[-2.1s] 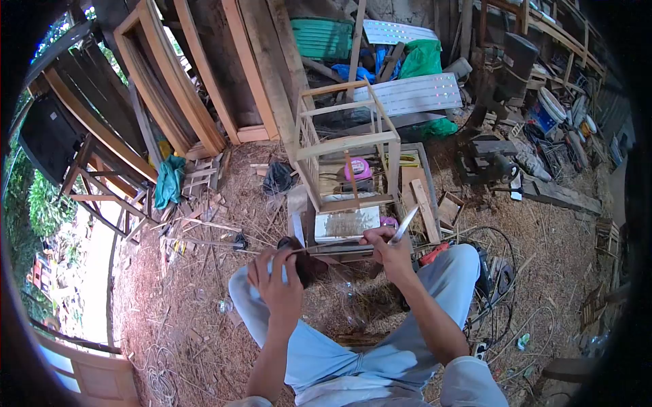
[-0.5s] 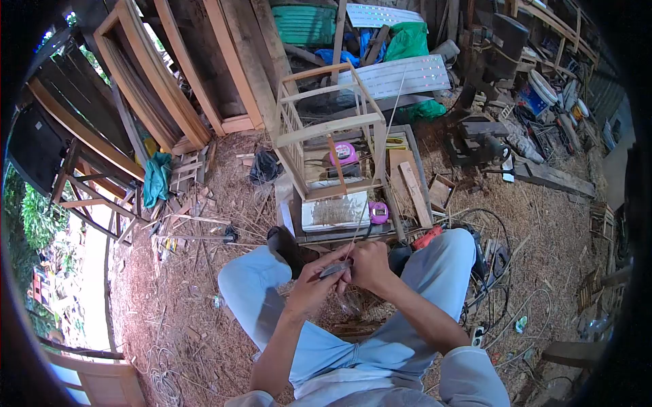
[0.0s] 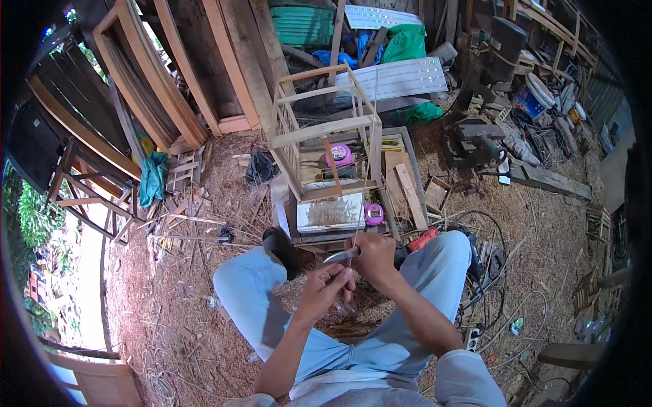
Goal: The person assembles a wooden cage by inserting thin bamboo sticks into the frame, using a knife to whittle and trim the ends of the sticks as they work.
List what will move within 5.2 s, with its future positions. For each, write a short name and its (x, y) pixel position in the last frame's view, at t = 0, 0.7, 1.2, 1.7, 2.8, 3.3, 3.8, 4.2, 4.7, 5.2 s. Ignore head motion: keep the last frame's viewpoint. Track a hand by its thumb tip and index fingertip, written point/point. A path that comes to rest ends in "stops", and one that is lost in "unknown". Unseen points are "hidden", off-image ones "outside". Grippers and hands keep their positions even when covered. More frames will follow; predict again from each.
steel knife with dark handle: (349, 253) (339, 265) (346, 253) (342, 241) (359, 234) (361, 220) (417, 190) (406, 182) (320, 252) (339, 252)
thin bamboo stick: (364, 193) (347, 199) (351, 198) (337, 221) (355, 227) (366, 208) (353, 234) (333, 235) (358, 208) (361, 229)
left hand: (349, 270)/(354, 258) (347, 269)/(344, 252) (343, 268)/(345, 255) (320, 260)/(323, 255) (301, 279)/(301, 276) (301, 276)/(301, 272) (260, 284)/(262, 283) (279, 273)/(281, 271) (316, 265)/(321, 263) (322, 276)/(327, 281)
right hand: (351, 245)/(355, 243) (345, 252)/(350, 247) (348, 245)/(356, 240) (346, 242)/(330, 235) (363, 239)/(358, 247) (369, 224)/(365, 236) (418, 190)/(416, 199) (417, 192)/(404, 184) (325, 259)/(314, 249) (348, 257)/(340, 258)

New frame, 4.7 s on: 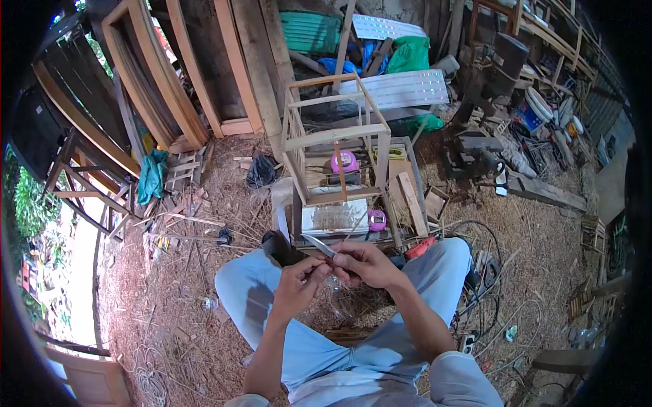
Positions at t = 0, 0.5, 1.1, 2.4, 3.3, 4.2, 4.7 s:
steel knife with dark handle: (330, 252) (348, 253) (402, 209) (337, 264) (365, 240) (364, 224) (353, 229)
thin bamboo stick: (368, 212) (370, 232) (369, 241) (374, 230) (377, 223) (362, 219) (366, 203)
left hand: (325, 266)/(329, 264) (330, 277)/(335, 282) (308, 290)/(311, 293) (333, 274)/(337, 271) (332, 279)/(335, 284) (337, 276)/(340, 271) (339, 258)/(343, 251)
right hand: (335, 259)/(324, 249) (357, 258)/(349, 259) (407, 212)/(403, 220) (344, 263)/(338, 274) (367, 241)/(357, 243) (368, 224)/(355, 224) (356, 232)/(348, 231)

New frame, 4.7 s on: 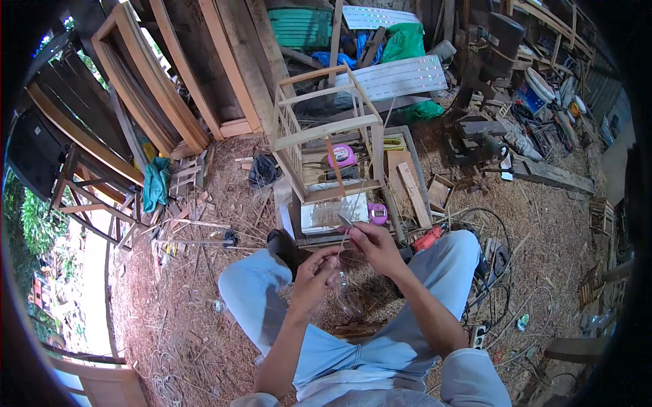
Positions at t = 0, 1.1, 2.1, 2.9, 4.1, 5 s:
steel knife with dark handle: (349, 226) (361, 224) (400, 192) (394, 232) (366, 236) (360, 250)
thin bamboo stick: (362, 198) (360, 211) (363, 202) (375, 210) (368, 212) (367, 223)
left hand: (336, 257)/(340, 249) (326, 276)/(334, 263) (320, 276)/(329, 269) (338, 274)/(340, 260) (342, 276)/(347, 259) (343, 274)/(352, 256)
right hand: (353, 229)/(345, 229) (365, 229)/(365, 222) (407, 197)/(390, 200) (366, 222)/(365, 223) (363, 232)/(367, 232) (357, 240)/(364, 239)

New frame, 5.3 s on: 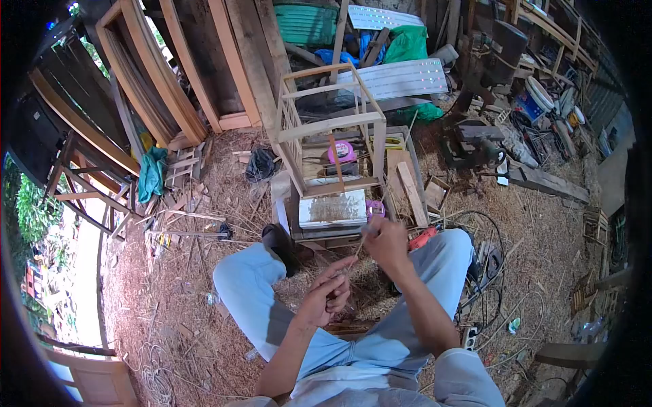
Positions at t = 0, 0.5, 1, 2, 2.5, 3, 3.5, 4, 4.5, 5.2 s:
steel knife with dark handle: (370, 229) (344, 259) (342, 266) (384, 210) (416, 184) (346, 261) (353, 252) (354, 245) (410, 191) (377, 224)
thin bamboo stick: (371, 222) (359, 219) (357, 223) (343, 217) (320, 211) (360, 221) (364, 216) (359, 219) (379, 236) (375, 233)
left hand: (344, 277)/(352, 257) (343, 261)/(347, 244) (342, 269)/(346, 244) (329, 261)/(334, 237) (311, 246)/(314, 225) (349, 262)/(348, 239) (354, 256)/(353, 237) (348, 256)/(350, 238) (353, 290)/(356, 271) (359, 274)/(360, 252)
right hand: (364, 229)/(371, 230) (344, 251)/(350, 244) (338, 258)/(347, 252) (377, 218)/(372, 208) (417, 188)/(403, 186) (346, 260)/(351, 247) (360, 238)/(366, 239) (363, 233)/(367, 235) (412, 195)/(416, 196) (373, 222)/(380, 220)

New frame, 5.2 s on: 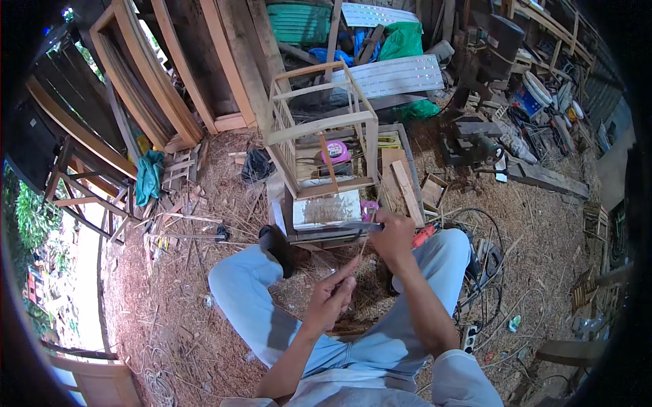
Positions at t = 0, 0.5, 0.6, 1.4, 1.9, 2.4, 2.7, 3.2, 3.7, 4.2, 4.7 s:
steel knife with dark handle: (371, 226) (346, 258) (344, 261) (363, 236) (429, 190) (350, 259) (375, 221) (359, 244) (350, 257) (347, 262) (352, 245)
thin bamboo stick: (368, 236) (354, 223) (354, 226) (359, 227) (371, 261) (355, 232) (367, 240) (360, 233) (358, 233) (355, 235) (345, 225)
left hand: (352, 278)/(353, 255) (343, 263)/(346, 244) (346, 267)/(349, 243) (344, 269)/(348, 249) (339, 306)/(348, 290) (345, 265)/(350, 247) (348, 270)/(356, 254) (346, 272)/(349, 250) (345, 271)/(346, 244) (342, 270)/(345, 246) (337, 260)/(342, 242)
right hand: (366, 224)/(374, 222) (349, 250)/(350, 243) (346, 251)/(347, 245) (370, 226)/(373, 225) (433, 190)/(434, 187) (349, 243)/(357, 242) (379, 217)/(383, 217) (355, 236)/(364, 235) (350, 244)/(358, 241) (352, 241)/(358, 240) (356, 240)/(358, 235)

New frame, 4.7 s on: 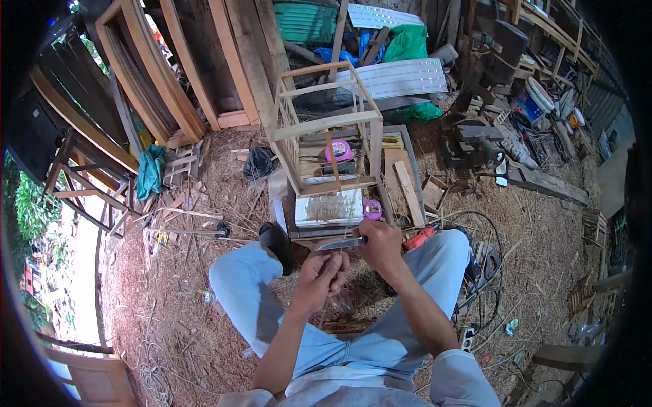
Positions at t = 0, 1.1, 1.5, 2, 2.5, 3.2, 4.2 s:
steel knife with dark handle: (354, 242) (368, 228) (382, 221) (378, 211) (378, 215) (400, 195) (320, 251)
thin bamboo stick: (348, 222) (361, 216) (360, 227) (363, 230) (364, 230) (341, 213) (352, 224)
left hand: (340, 256)/(345, 238) (346, 257)/(353, 240) (343, 262)/(347, 242) (349, 275)/(352, 255) (346, 272)/(351, 258) (327, 264)/(331, 253) (310, 270)/(309, 269)
right hand: (358, 238)/(360, 232) (376, 221)/(375, 218) (381, 220)/(384, 221) (381, 213)/(383, 210) (380, 217)/(382, 215) (384, 199)/(382, 205) (331, 249)/(318, 256)

